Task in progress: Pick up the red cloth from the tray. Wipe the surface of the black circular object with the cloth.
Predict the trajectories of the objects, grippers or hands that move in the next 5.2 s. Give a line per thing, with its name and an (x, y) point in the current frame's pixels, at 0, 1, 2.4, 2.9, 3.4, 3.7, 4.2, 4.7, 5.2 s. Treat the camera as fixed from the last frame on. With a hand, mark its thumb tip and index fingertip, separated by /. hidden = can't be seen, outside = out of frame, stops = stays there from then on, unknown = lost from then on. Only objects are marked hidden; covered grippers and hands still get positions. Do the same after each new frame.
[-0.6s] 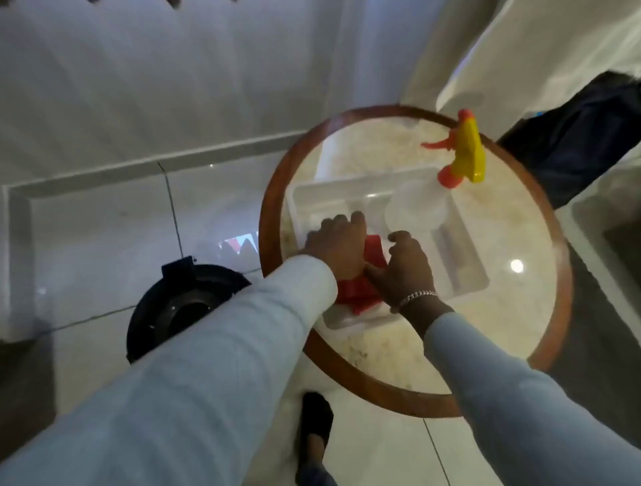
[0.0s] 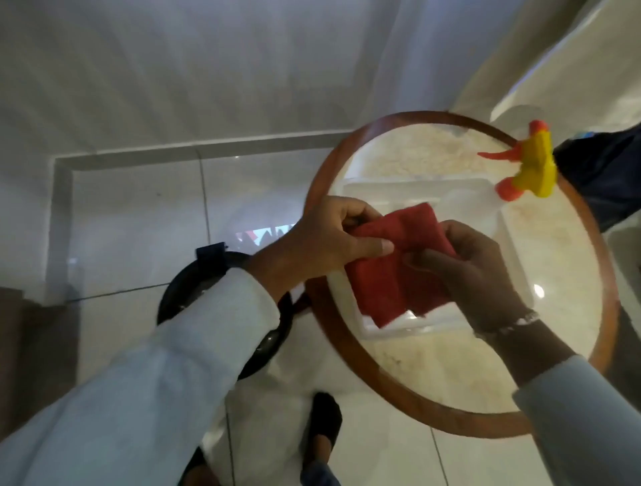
red cloth: (401, 264) (227, 291) (229, 280) (245, 342) (166, 404) (203, 339) (194, 315) (193, 319) (202, 286)
left hand: (393, 247)/(387, 230) (210, 356)/(194, 281) (209, 355)/(195, 279) (209, 353)/(195, 280) (209, 348)/(195, 278) (155, 288)/(150, 271) (179, 299)/(182, 285) (217, 333)/(211, 295) (220, 296)/(215, 268)
right hand: (403, 251)/(413, 239) (207, 311)/(218, 275) (204, 290)/(219, 262) (232, 346)/(260, 316) (152, 407)/(182, 370) (191, 342)/(216, 306) (229, 287)/(238, 266) (239, 294)/(242, 270) (241, 293)/(243, 271)

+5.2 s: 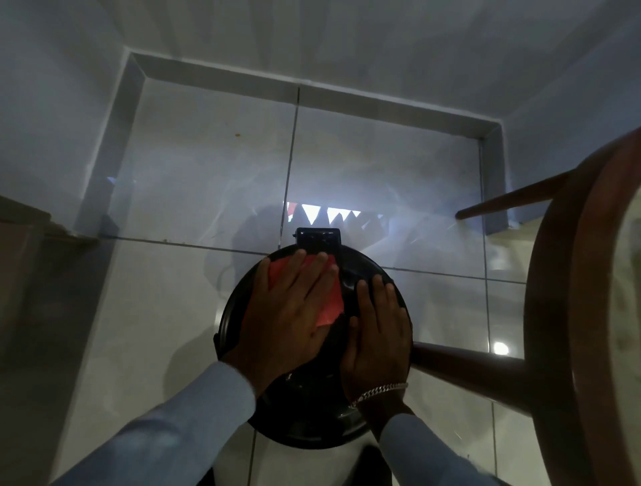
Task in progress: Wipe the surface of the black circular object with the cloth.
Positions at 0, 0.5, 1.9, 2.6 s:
red cloth: (304, 292) (287, 314) (290, 360) (315, 409)
left hand: (329, 317)/(327, 269) (315, 334)/(310, 284) (326, 376)/(311, 326) (297, 428)/(291, 404)
right hand: (357, 319)/(365, 284) (359, 315)/(370, 281) (357, 321)/(367, 285) (338, 439)/(370, 415)

